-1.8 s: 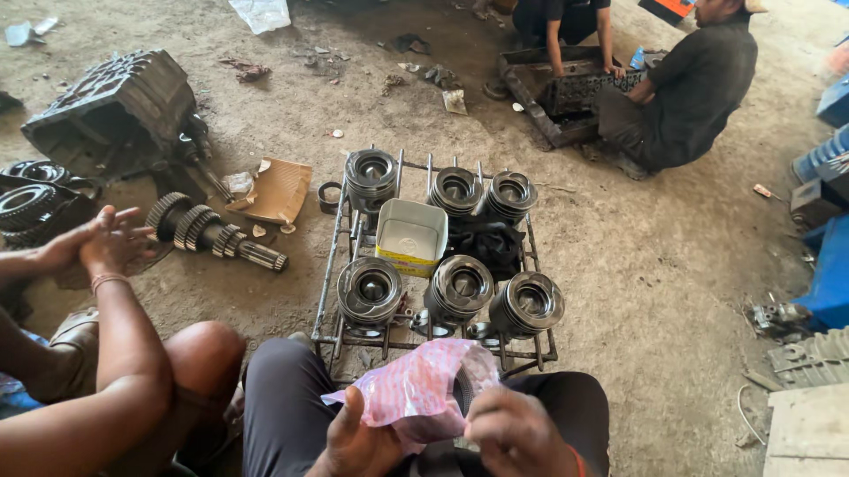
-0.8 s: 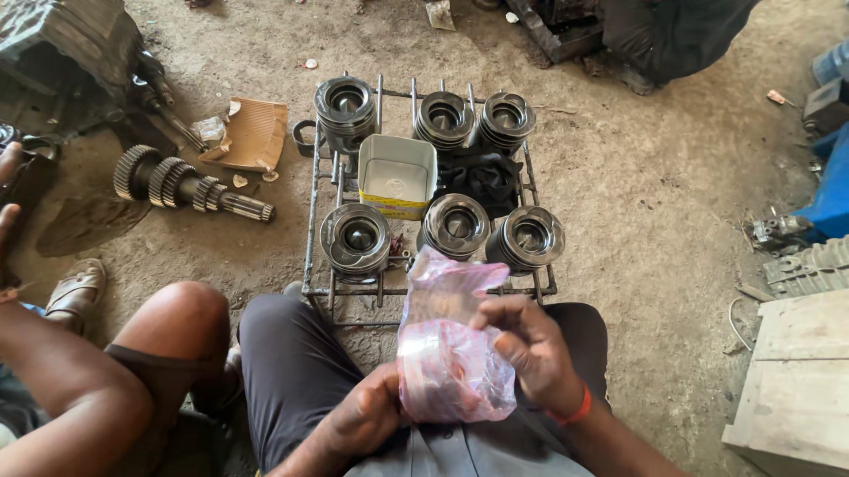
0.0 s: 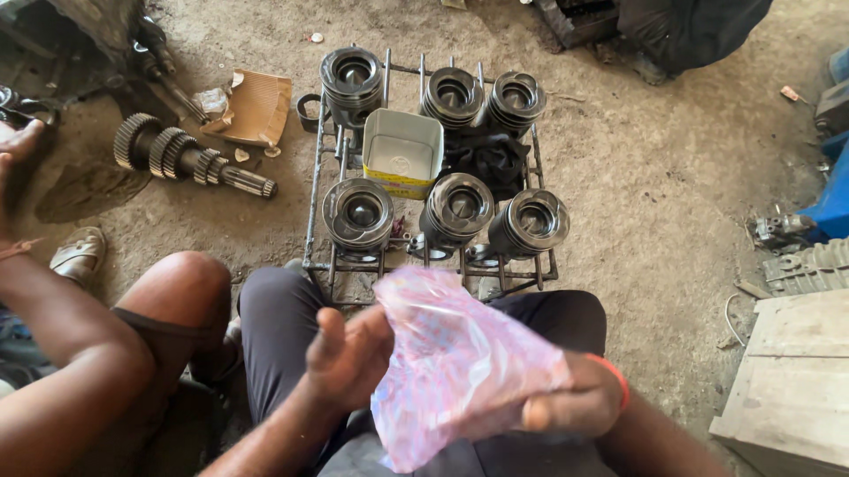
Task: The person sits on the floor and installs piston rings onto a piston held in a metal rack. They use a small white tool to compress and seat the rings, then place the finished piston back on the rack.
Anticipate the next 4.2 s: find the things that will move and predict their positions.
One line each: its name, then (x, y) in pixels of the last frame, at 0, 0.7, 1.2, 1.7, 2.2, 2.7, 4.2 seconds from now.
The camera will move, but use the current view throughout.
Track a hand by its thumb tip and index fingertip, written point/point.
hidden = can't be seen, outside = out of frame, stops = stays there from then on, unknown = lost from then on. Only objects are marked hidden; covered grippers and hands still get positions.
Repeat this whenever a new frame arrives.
pink plastic bag: (451, 364) (643, 189) (710, 247) (699, 303) (691, 417) hidden (469, 357)
stack of silver piston rings: (436, 361) (448, 374) (425, 335) (406, 328) (404, 325) (392, 323) (390, 287)
stack of dark piston rings: hidden (470, 379) (447, 336) (424, 330) (423, 328) (413, 321) (414, 285)
bunch of thin oil rings: hidden (487, 387) (461, 338) (430, 341) (431, 337) (425, 329) (428, 288)
left hand: (318, 319)/(433, 307) (393, 419)/(496, 394) (402, 376)/(469, 330) (376, 357)/(431, 326) (373, 351)/(429, 318) (390, 342)/(417, 308) (431, 309)/(431, 286)
right hand: (535, 419)/(475, 411) (728, 245)/(670, 167) (751, 262)/(759, 241) (689, 305)/(686, 297) (671, 340)/(668, 359) (603, 375)/(621, 376) (506, 289)/(498, 268)

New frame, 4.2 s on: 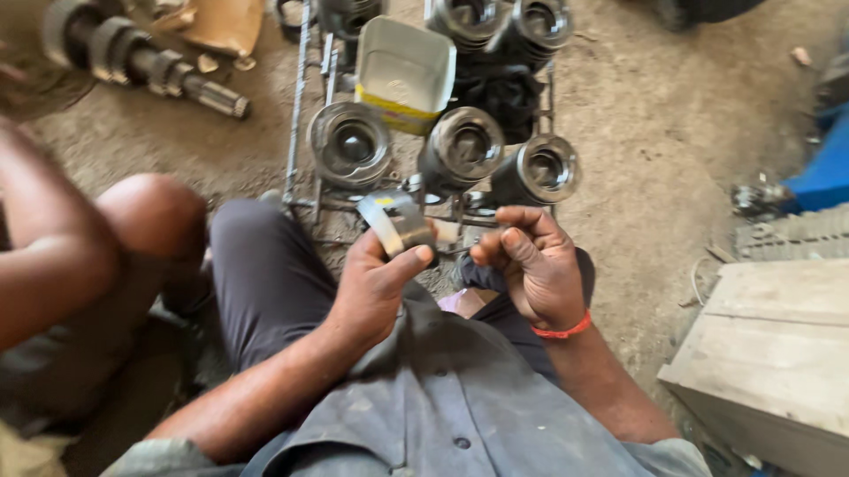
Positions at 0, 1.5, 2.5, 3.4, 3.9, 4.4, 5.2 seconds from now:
stack of silver piston rings: (382, 225) (368, 243) (374, 247) (372, 253) (380, 249) (371, 257) (362, 250)
stack of dark piston rings: (409, 225) (380, 245) (388, 251) (402, 253) (419, 253) (450, 232) (546, 17)
bunch of thin oil rings: (423, 229) (419, 71) (402, 85) stops
left hand: (425, 252)/(426, 228) (406, 256)/(413, 238) (406, 270)/(417, 239) (414, 265)/(425, 234) (414, 261)/(428, 249) (395, 270)/(408, 270) (382, 263)/(400, 258)
right hand: (506, 237)/(499, 214) (420, 70)/(426, 64) (438, 88)/(438, 80) (430, 277)/(424, 269) (436, 276)/(432, 272) (484, 251)/(478, 246) (538, 49)/(543, 40)

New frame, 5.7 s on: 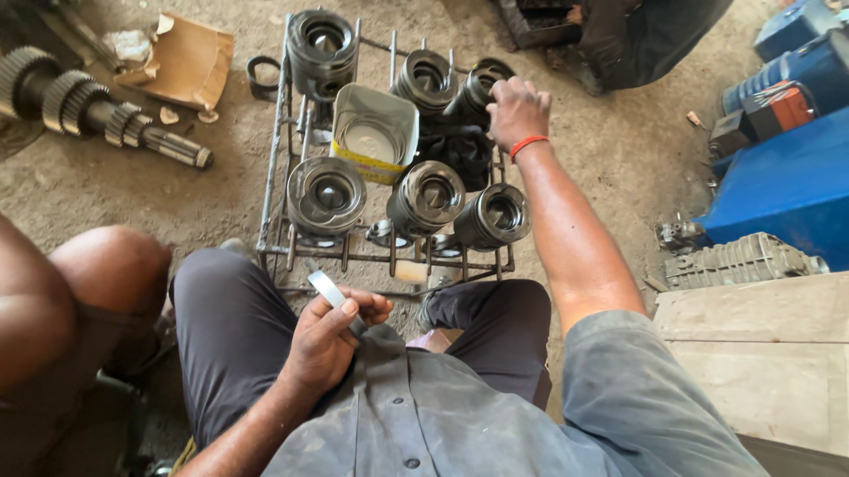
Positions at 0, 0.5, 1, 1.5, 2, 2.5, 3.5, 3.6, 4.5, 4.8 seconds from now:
stack of silver piston rings: (330, 294) (330, 295) (323, 290) (334, 293) (335, 297) (335, 296) (350, 296) (349, 296) (329, 295) (330, 294)
left hand: (350, 305)/(368, 300) (345, 304)/(363, 299) (340, 301)/(356, 293) (358, 308)/(382, 298) (352, 313)/(375, 303) (352, 312)/(375, 304) (372, 315)/(393, 308) (370, 317)/(391, 309) (351, 310)/(370, 300) (352, 308)/(371, 297)
right hand: (487, 106)/(491, 95) (479, 109)/(486, 96) (445, 138)/(449, 126) (365, 338)/(360, 311) (354, 349)/(351, 328) (353, 348)/(350, 327) (372, 348)/(367, 328) (370, 347)/(365, 324) (594, 105)/(620, 67) (493, 160)/(512, 110)

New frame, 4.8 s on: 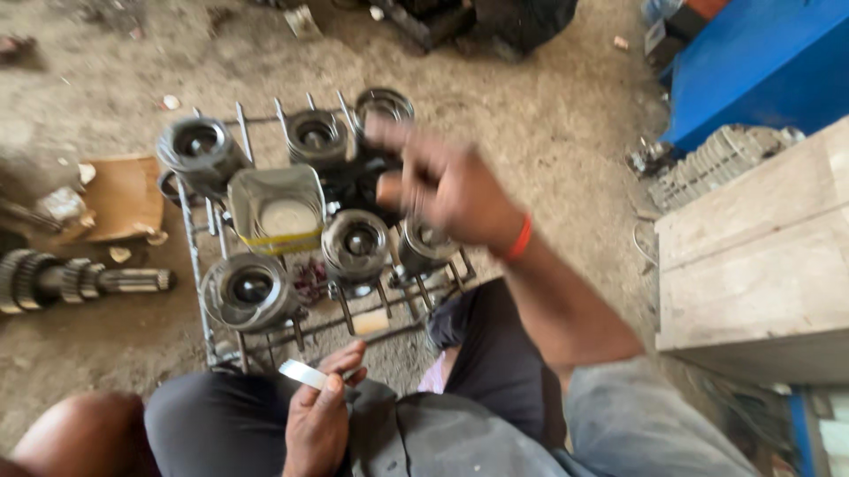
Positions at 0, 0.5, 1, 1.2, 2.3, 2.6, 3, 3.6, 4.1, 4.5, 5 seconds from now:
stack of silver piston rings: (308, 375) (325, 361) (351, 343) (363, 332) (374, 322) (367, 350) (357, 356) (337, 246) (325, 118) stops
left hand: (334, 380)/(352, 359) (370, 376)/(368, 337) (378, 366)/(371, 336) (349, 364)/(345, 349) (361, 357)/(371, 341) (380, 385)/(382, 376) (367, 355)/(374, 354) (326, 365)/(348, 368) (334, 357)/(341, 356) (339, 359)/(336, 345) (341, 363)/(335, 347)
right hand: (389, 194)/(386, 139) (369, 397)/(365, 379) (388, 367)/(382, 370) (419, 335)/(407, 342) (427, 310)/(414, 314) (404, 333)/(383, 319) (395, 387)/(380, 367) (403, 254)/(392, 251) (351, 139)/(351, 135) (347, 140)/(345, 132) (358, 145)/(355, 136)

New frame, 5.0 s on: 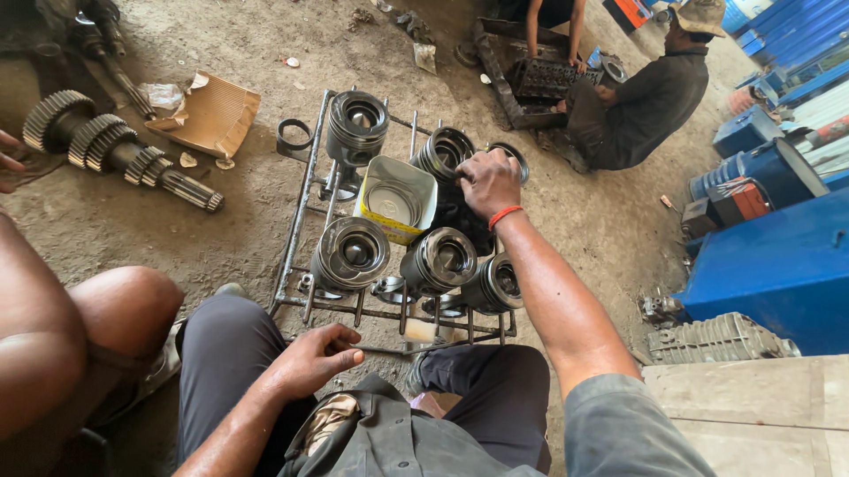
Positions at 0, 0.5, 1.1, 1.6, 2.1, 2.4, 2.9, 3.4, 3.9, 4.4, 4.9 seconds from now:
single thin brassy piston ring: hidden hidden hidden (403, 184) (416, 170) (455, 282) (450, 318) (425, 358) (419, 373) (417, 373) (404, 356)
left hand: (361, 357)/(355, 340) (360, 357)/(355, 340) (358, 339)/(354, 325) (359, 344)/(354, 330) (356, 345)/(354, 332) (399, 328)/(406, 321) (424, 324)/(427, 313) (406, 354)/(426, 342) (402, 381)/(419, 365) (398, 383)/(419, 363) (396, 382)/(409, 368)
right hand: (458, 183)/(460, 175) (453, 181)/(457, 168) (379, 199)/(381, 203) (405, 189)/(413, 188) (436, 177)/(433, 187) (496, 295)/(488, 301) (477, 327)/(472, 314) (438, 370)/(436, 371) (429, 379)/(424, 376) (427, 373)/(421, 371) (427, 356)/(421, 352)

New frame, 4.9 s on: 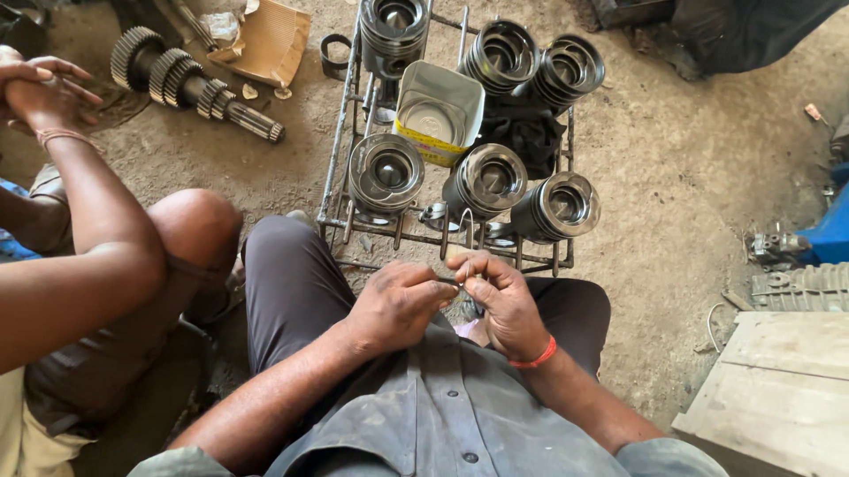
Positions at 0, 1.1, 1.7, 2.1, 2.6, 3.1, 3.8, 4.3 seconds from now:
single thin brassy piston ring: (448, 281) (357, 304) (284, 169) hidden hidden hidden hidden hidden
thin wire expander spring: (467, 236) (395, 233) (384, 148) (388, 161) (387, 169) (389, 173) stops
left hand: (440, 306)/(452, 293) (345, 257)/(372, 246) (351, 160)/(347, 155) (349, 152)/(354, 150) (346, 155)/(359, 147) (348, 156)/(366, 143) (349, 210)/(351, 156) (357, 196)/(356, 160)
right hand: (473, 282)/(466, 278) (442, 254)/(432, 256) (417, 159)/(417, 145) (422, 151)/(417, 136) (414, 149)/(417, 133) (426, 164)/(409, 151) (392, 220)/(430, 143) (377, 223)/(436, 146)

